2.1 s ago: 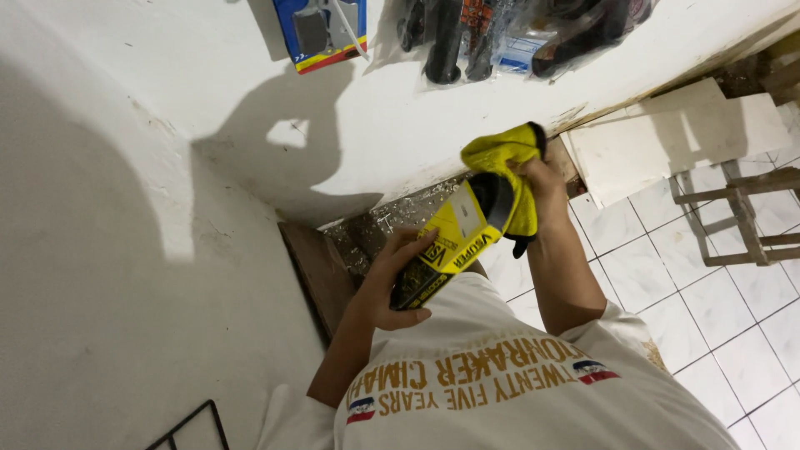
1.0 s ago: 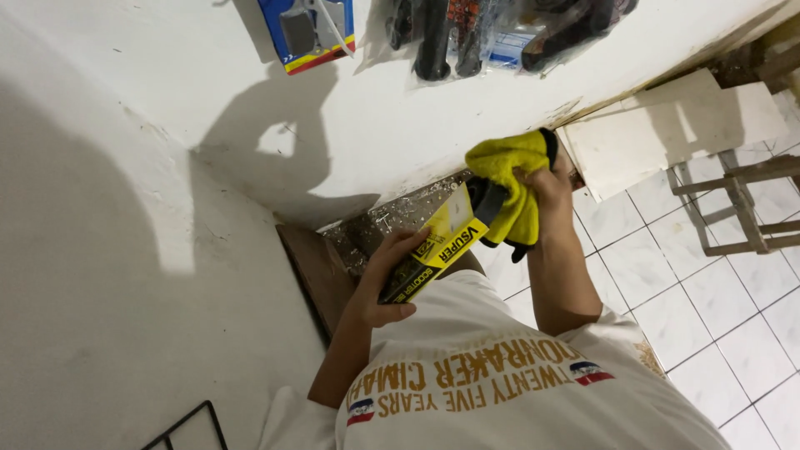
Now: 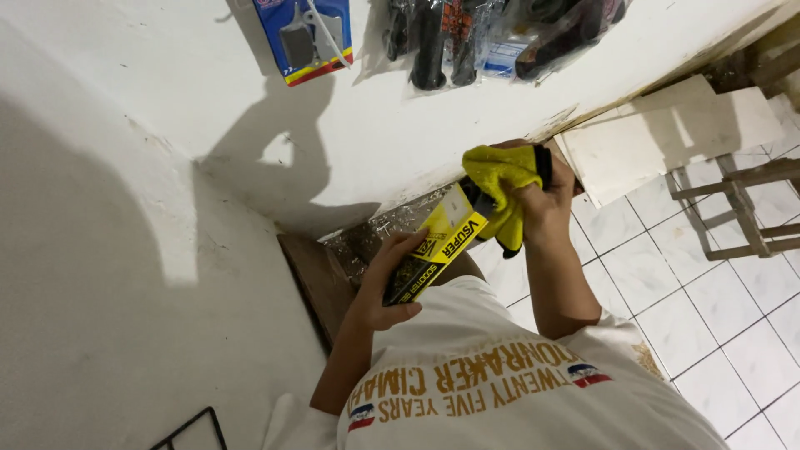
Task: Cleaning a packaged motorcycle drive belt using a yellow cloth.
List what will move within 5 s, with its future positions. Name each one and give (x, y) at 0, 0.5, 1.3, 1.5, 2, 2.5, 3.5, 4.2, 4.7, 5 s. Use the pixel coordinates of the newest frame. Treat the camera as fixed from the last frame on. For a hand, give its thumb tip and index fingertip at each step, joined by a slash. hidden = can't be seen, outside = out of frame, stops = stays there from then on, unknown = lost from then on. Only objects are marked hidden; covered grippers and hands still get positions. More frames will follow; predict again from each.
drive belt in yellow and black sleeve: (440, 240) (450, 239) (424, 230) (427, 225) (430, 238) (444, 252) (434, 227) (442, 239) (455, 243) (471, 236)
yellow cloth with black trim: (505, 184) (499, 176) (472, 196) (484, 212) (486, 196) (477, 185) (477, 216) (509, 187) (467, 211) (510, 185)
left hand: (419, 309)/(421, 232) (419, 308)/(427, 232) (417, 290)/(409, 220) (421, 287)/(409, 216) (414, 306)/(414, 230) (407, 322)/(421, 243) (431, 293)/(414, 221) (427, 304)/(422, 228) (427, 310)/(437, 232) (442, 306)/(445, 227)
right hand: (509, 178)/(504, 152) (508, 172)/(501, 151) (470, 216)/(465, 180) (482, 234)/(482, 191) (495, 202)/(485, 166) (502, 185)/(492, 174) (470, 238)/(474, 203) (516, 174)/(511, 159) (486, 196)/(463, 199) (533, 181)/(511, 170)

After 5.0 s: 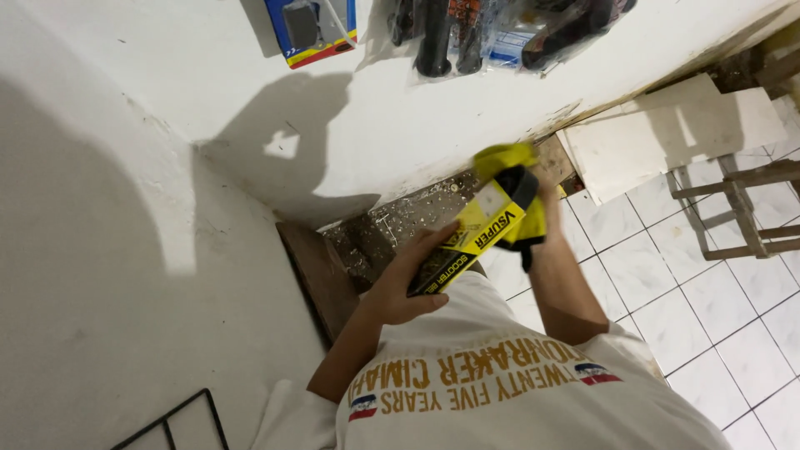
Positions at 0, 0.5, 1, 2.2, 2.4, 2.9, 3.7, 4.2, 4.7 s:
drive belt in yellow and black sleeve: (475, 230) (458, 228) (445, 216) (433, 204) (430, 209) (408, 198) (418, 205) (412, 196) (422, 222)
yellow cloth with black trim: (514, 181) (517, 191) (482, 204) (448, 228) (457, 216) (423, 265) (459, 201) (425, 246) (496, 174)
left hand: (444, 299)/(448, 221) (444, 290)/(443, 219) (451, 283)/(425, 208) (397, 288)/(406, 204) (397, 287)/(407, 205) (404, 277)/(388, 200) (407, 295)/(392, 200) (401, 280)/(381, 197) (410, 289)/(394, 213)
right hand: (537, 177)/(515, 166) (522, 210)/(523, 170) (493, 232)/(491, 193) (457, 263)/(440, 224) (455, 235)/(456, 199) (435, 285)/(418, 252) (466, 245)/(453, 193) (439, 269)/(419, 235) (501, 185)/(496, 148)

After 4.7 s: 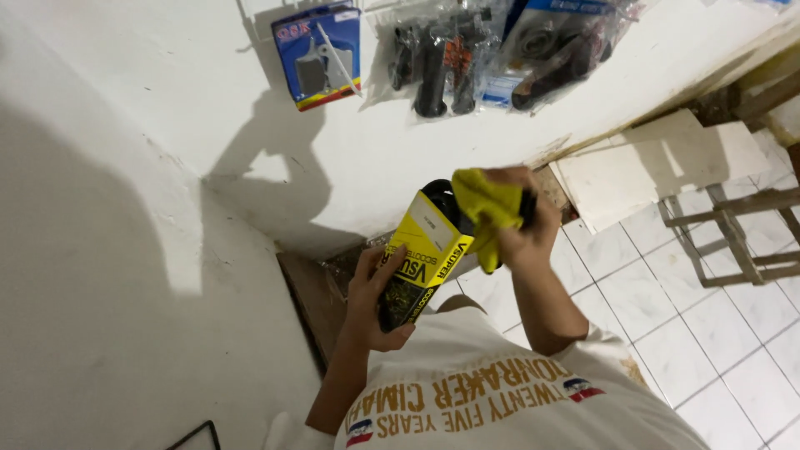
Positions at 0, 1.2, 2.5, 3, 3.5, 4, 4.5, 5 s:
drive belt in yellow and black sleeve: (422, 254) (417, 245) (410, 230) (414, 232) (414, 237) (421, 254) stops
yellow cloth with black trim: (490, 209) (504, 219) (430, 253) (437, 250) (444, 228) (480, 191) (451, 243) (490, 188)
left hand: (412, 319)/(396, 246) (403, 310)/(392, 240) (378, 305)/(390, 229) (388, 305)/(393, 231) (389, 310)/(392, 233) (390, 316)/(396, 244) (378, 316)/(406, 249) (371, 305)/(405, 241)
right hand: (495, 218)/(489, 185) (518, 221)/(512, 190) (434, 285)/(421, 245) (441, 274)/(432, 237) (447, 254)/(441, 216) (485, 186)/(480, 171) (452, 198)/(433, 204) (500, 191)/(491, 167)

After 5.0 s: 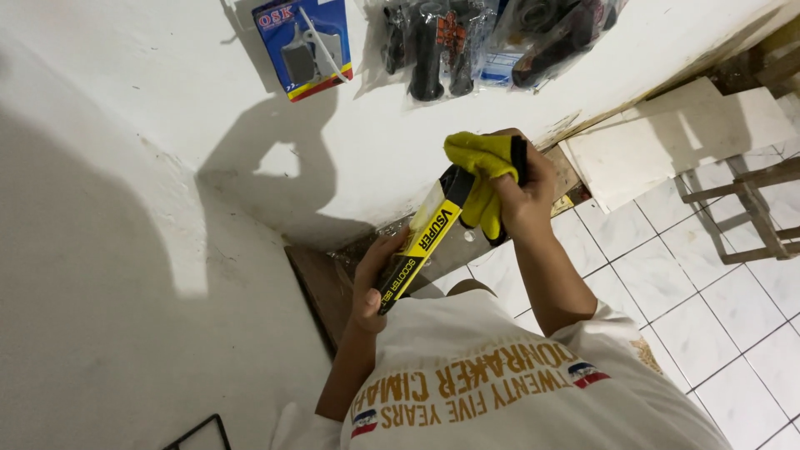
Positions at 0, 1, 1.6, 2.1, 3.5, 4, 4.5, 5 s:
drive belt in yellow and black sleeve: (424, 239) (418, 222) (399, 217) (406, 214) (388, 214) (403, 214) (417, 238) (424, 248)
yellow cloth with black trim: (486, 171) (457, 195) (421, 260) (423, 261) (418, 287) (431, 249) (475, 197) (482, 174)
left hand: (368, 294)/(402, 229) (403, 300)/(401, 222) (382, 294)/(379, 217) (392, 291)/(385, 217) (379, 288)/(373, 215) (399, 292)/(380, 217) (407, 304)/(389, 234) (407, 315)/(395, 242)
right hand: (496, 174)/(487, 149) (459, 212)/(457, 173) (427, 278)/(415, 246) (420, 273)/(413, 247) (422, 301)/(407, 276) (438, 277)/(423, 240) (475, 202)/(473, 168) (485, 170)/(476, 152)

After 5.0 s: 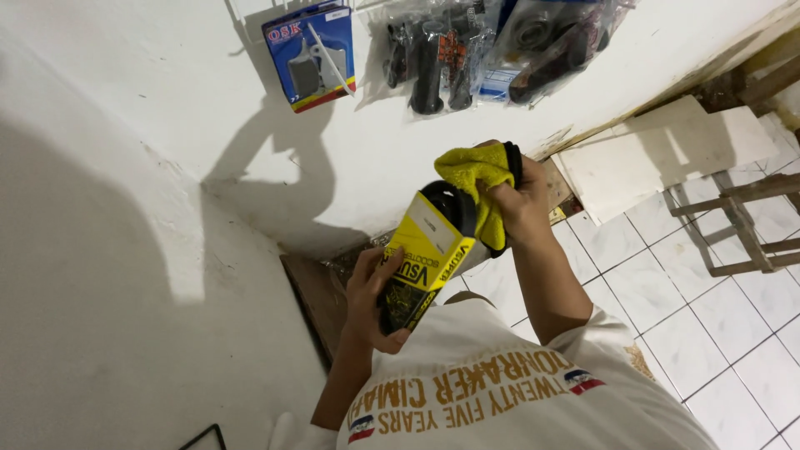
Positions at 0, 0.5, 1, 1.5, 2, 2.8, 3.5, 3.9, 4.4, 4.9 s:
drive belt in yellow and black sleeve: (425, 255) (428, 262) (431, 249) (429, 235) (435, 247) (418, 239) stops
yellow cloth with black trim: (481, 183) (472, 182) (468, 160) (477, 182) (483, 184) (454, 217) (440, 241) (442, 241) (454, 221) (453, 220)
left hand: (408, 322)/(396, 250) (401, 331)/(401, 253) (428, 315)/(405, 252) (437, 292)/(409, 251) (355, 261)/(443, 259) (373, 275)/(419, 266) (390, 277)/(424, 261) (389, 281)/(424, 257) stops
right hand: (484, 179)/(476, 161) (477, 185)/(466, 170) (466, 169)/(454, 143) (457, 199)/(454, 169) (471, 202)/(461, 172) (456, 241)/(457, 198) (432, 270)/(433, 219) (439, 259)/(440, 218) (455, 249)/(453, 202) (454, 248)/(457, 199)

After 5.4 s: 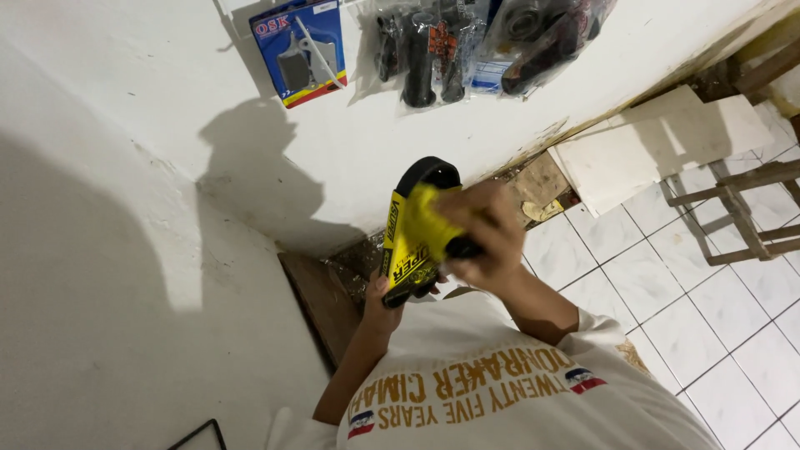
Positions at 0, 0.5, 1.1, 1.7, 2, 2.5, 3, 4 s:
yellow cloth with black trim: (436, 225) (449, 211) (426, 234) (456, 205) (445, 220) (460, 197) (440, 225) (472, 188)
right hand: (438, 253)/(439, 205) (446, 245)/(449, 197) (432, 258)/(430, 214) (447, 237)/(456, 190) (444, 244)/(447, 196) (452, 228)/(458, 181) (441, 249)/(441, 204) (466, 222)/(477, 171)

